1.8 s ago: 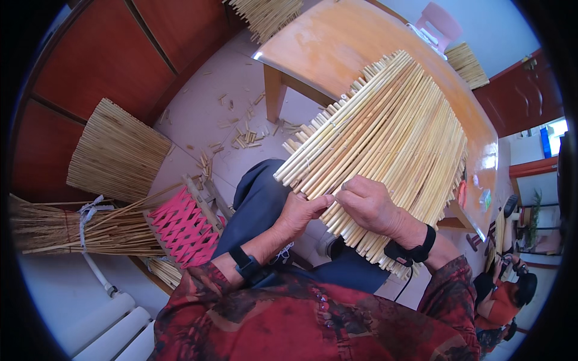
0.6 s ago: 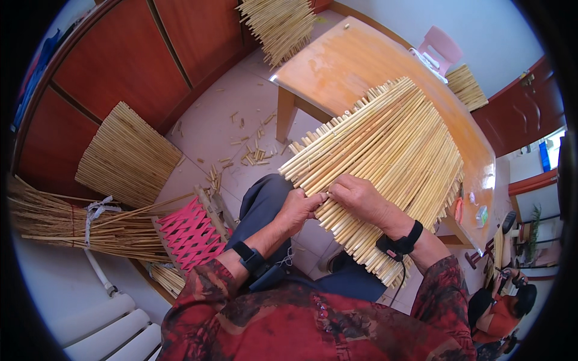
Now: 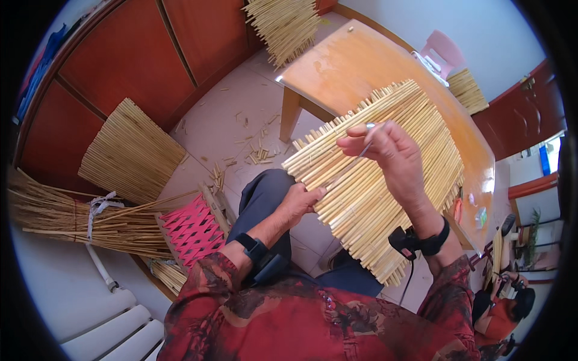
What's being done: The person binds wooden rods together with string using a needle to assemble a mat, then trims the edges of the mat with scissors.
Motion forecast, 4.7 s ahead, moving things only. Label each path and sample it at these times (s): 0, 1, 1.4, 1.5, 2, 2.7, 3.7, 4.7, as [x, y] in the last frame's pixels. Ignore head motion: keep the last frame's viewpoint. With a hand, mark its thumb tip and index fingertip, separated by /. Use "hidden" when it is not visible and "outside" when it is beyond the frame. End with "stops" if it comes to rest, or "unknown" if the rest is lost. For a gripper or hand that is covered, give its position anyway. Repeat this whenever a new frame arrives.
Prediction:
white string: [348, 168] [303, 203] [282, 204] [281, 208] [284, 210] [282, 196] [403, 157] [398, 168]
metal needle: [367, 147] [343, 172] [337, 179] [330, 187] [293, 227] hidden hidden [498, 122]
left hand: [326, 191]/[327, 185] [284, 212]/[285, 216] [245, 212]/[247, 218] [242, 218]/[244, 222] [235, 230]/[235, 234] [227, 202]/[229, 206] [306, 184]/[308, 187] [290, 183]/[294, 182]
right hand: [395, 128]/[383, 137] [353, 190]/[354, 184] [342, 192]/[342, 188] [322, 211]/[321, 206] [305, 232]/[306, 227] [345, 185]/[347, 189] [446, 113]/[436, 113] [496, 131]/[489, 126]

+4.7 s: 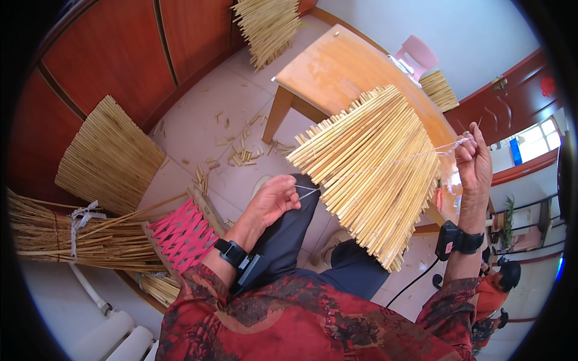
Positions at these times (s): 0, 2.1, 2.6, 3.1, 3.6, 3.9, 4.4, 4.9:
white string: [397, 162] [469, 145] [359, 179] [387, 173] stops
metal needle: [480, 122] hidden hidden [338, 186] [337, 197] [338, 192] hidden hidden
left hand: [290, 182]/[294, 181] [331, 188]/[332, 179] [327, 195]/[329, 184] [328, 194]/[328, 180] [329, 195]/[330, 183] [328, 195]/[330, 186] stops

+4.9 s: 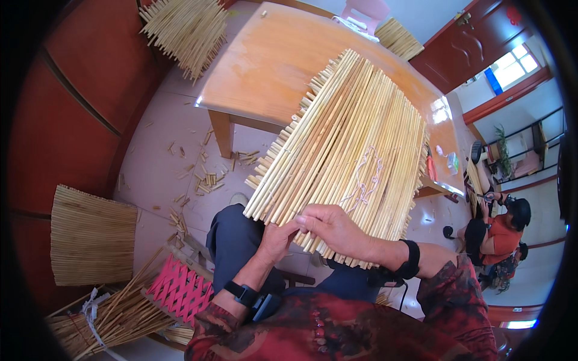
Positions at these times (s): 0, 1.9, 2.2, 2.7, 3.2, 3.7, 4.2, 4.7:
two-layer wooden rod mat: [348, 155] [376, 171] [376, 171] [376, 171] [376, 171] [348, 156] stops
white string: [365, 179] [438, 196] [415, 137] [444, 164] [386, 189] [361, 172] stops
metal needle: hidden [499, 197] [499, 214] [508, 226] [402, 234] [309, 211] stops
left hand: [302, 221]/[301, 206] [300, 162]/[304, 157] [276, 64]/[282, 69] [467, 21]/[460, 27] [325, 167]/[331, 154] [291, 220]/[299, 213] [298, 221]/[298, 209] [300, 220]/[300, 209]
right hand: [301, 218]/[303, 229] [537, 190]/[533, 179] [526, 205]/[523, 198] [531, 210]/[526, 198] [403, 237]/[398, 231] [321, 215]/[317, 211] [320, 216]/[316, 212] [326, 214]/[320, 214]

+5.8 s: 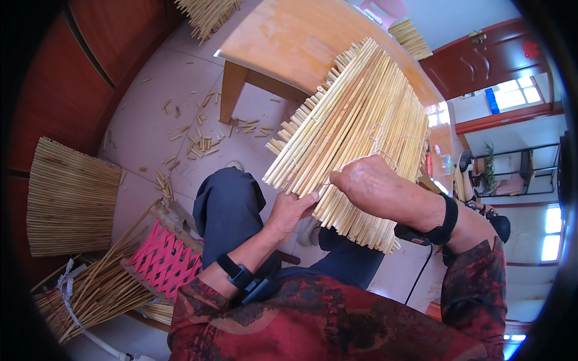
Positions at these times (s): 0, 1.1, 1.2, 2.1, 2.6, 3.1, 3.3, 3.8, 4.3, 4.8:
left hand: [317, 194]/[316, 182] [319, 198]/[320, 189] [318, 198]/[320, 189] [318, 199]/[320, 190] [319, 195]/[321, 186] [319, 196]/[320, 189] [317, 198]/[319, 196] stops
right hand: [347, 188]/[346, 184] [342, 193]/[344, 189] [341, 194]/[343, 189] [332, 194]/[332, 189] [332, 190]/[333, 184] [328, 192]/[331, 186] [327, 193]/[330, 187] [320, 191]/[323, 182] [320, 191]/[321, 163] [315, 189]/[317, 156]

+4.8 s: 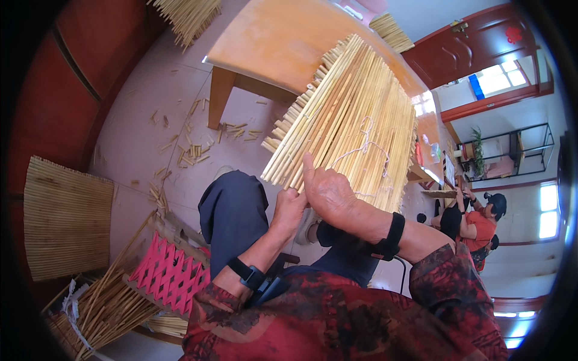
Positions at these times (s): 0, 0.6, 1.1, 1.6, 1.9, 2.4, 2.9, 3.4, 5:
two-layer wooden rod mat: [350, 129] [349, 134] [355, 137] [373, 114] [422, 108] [363, 165] [340, 168] [337, 150] [323, 147]
white string: [367, 144] [369, 148] [372, 148] [411, 142] [413, 201] hidden hidden hidden hidden
red-handled plier-like scissors: [418, 151] [418, 151] [418, 151] [418, 151] [418, 151] [418, 151] [418, 151] [418, 151] [398, 232]
left hand: [310, 188]/[313, 196] [314, 200]/[314, 191] [324, 191]/[319, 177] [353, 187]/[346, 164] [399, 220]/[408, 195] [360, 249]/[380, 229] [314, 245]/[331, 220] [281, 228]/[299, 203] [322, 274]/[320, 264]
right hand: [312, 186]/[310, 153] [354, 172]/[349, 154] [358, 202]/[360, 185] [395, 188]/[403, 165] [469, 172]/[461, 144] [390, 226]/[381, 214] [362, 246]/[356, 227] [371, 232]/[361, 230] [392, 227]/[387, 223]

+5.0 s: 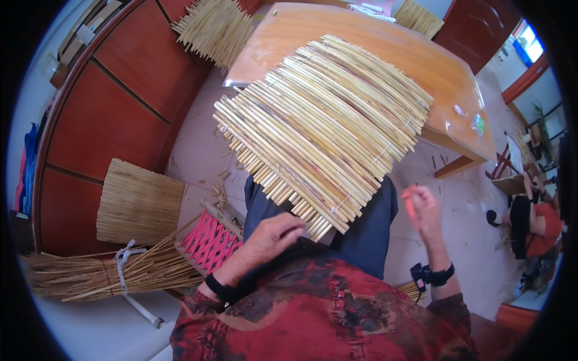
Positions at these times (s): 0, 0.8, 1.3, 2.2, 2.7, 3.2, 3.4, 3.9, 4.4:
red-handled plier-like scissors: [410, 204] [335, 225] [331, 219] [327, 208] [327, 203] [326, 199] [325, 198] [325, 187] [324, 185]
left hand: [306, 237]/[309, 229] [336, 229]/[342, 233] [334, 222]/[342, 228] [330, 219]/[339, 223] [292, 169]/[287, 148] [296, 165]/[288, 142] stops
right hand: [405, 201]/[400, 196] [352, 228]/[354, 220] [345, 226]/[351, 213] [340, 221]/[346, 200] [335, 216]/[343, 200] [338, 207]/[343, 194] [337, 205]/[342, 194] [347, 187]/[346, 174] [346, 183]/[340, 170]

